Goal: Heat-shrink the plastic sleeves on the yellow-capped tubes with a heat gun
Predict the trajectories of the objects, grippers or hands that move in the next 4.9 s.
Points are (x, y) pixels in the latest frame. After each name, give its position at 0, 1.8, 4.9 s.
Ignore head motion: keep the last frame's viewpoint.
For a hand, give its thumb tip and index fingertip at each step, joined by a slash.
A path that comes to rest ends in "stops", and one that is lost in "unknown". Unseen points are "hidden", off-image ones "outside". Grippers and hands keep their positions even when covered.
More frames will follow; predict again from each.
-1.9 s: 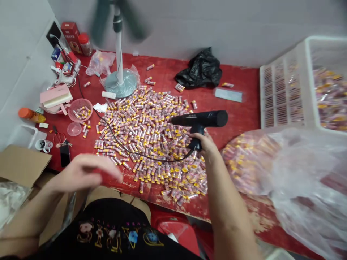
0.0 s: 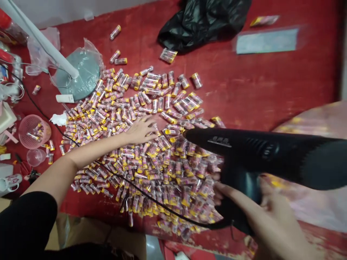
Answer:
black heat gun: (255, 155) (132, 55) (163, 233)
left hand: (159, 135)/(161, 128) (120, 99)/(121, 94) (100, 177)/(100, 160)
right hand: (212, 180)/(227, 176) (125, 94)/(132, 84) outside/(143, 246)

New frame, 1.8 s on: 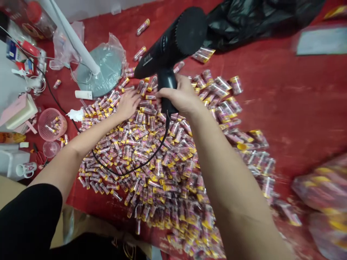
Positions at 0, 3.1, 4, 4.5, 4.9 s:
black heat gun: (168, 49) outside outside outside outside
left hand: (140, 99)/(142, 93) (112, 178)/(112, 161) (130, 212)/(135, 190) (222, 217)/(251, 217) (202, 188)/(218, 173)
right hand: (152, 94)/(161, 83) outside unknown

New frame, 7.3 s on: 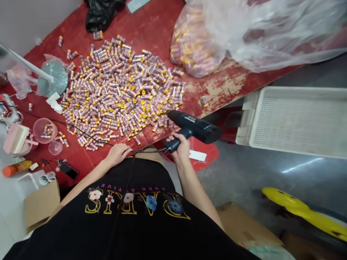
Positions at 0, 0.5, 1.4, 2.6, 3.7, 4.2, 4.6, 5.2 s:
black heat gun: (191, 126) (214, 108) (187, 115) (166, 120) (163, 127) (180, 116) (187, 106) (198, 69)
left hand: (131, 149)/(130, 151) (134, 142)/(134, 140) (132, 149)/(131, 148) (132, 149)/(133, 148) (129, 152)/(131, 151) (142, 142)/(144, 140) (140, 125)/(139, 123) (143, 121)/(142, 118)
right hand: (174, 134)/(178, 132) (182, 114)/(185, 117) (168, 131)/(174, 128) (156, 140)/(159, 135) (155, 143)/(159, 138) (165, 130)/(172, 127) (171, 120)/(177, 118) (181, 86)/(186, 85)

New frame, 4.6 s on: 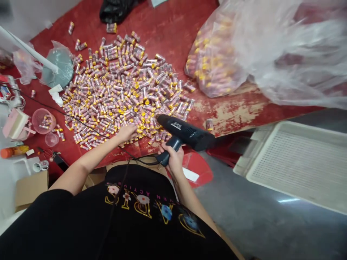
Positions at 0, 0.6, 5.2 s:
black heat gun: (182, 133) (205, 95) (192, 96)
left hand: (135, 135)/(136, 132) (137, 134)/(138, 129) (101, 109)/(135, 110)
right hand: (163, 144)/(170, 142) (182, 110)/(188, 109) (168, 108)/(178, 108)

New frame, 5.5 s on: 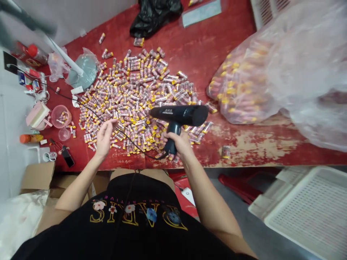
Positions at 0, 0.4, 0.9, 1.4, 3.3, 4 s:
black heat gun: (178, 116) (213, 137) (186, 114) (198, 112) hidden (216, 65)
left hand: (111, 122)/(119, 119) (169, 116)/(179, 109) (142, 105)/(143, 99) (143, 101)/(141, 92) (181, 80)/(180, 72) (126, 120)/(130, 107)
right hand: (164, 131)/(173, 129) (184, 144)/(192, 146) (170, 127)/(175, 125) (175, 124)/(182, 124) unknown

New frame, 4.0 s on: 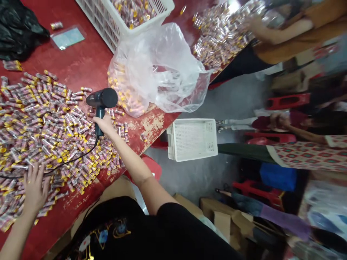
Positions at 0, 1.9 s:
left hand: (51, 178)/(46, 164) (62, 150)/(45, 142)

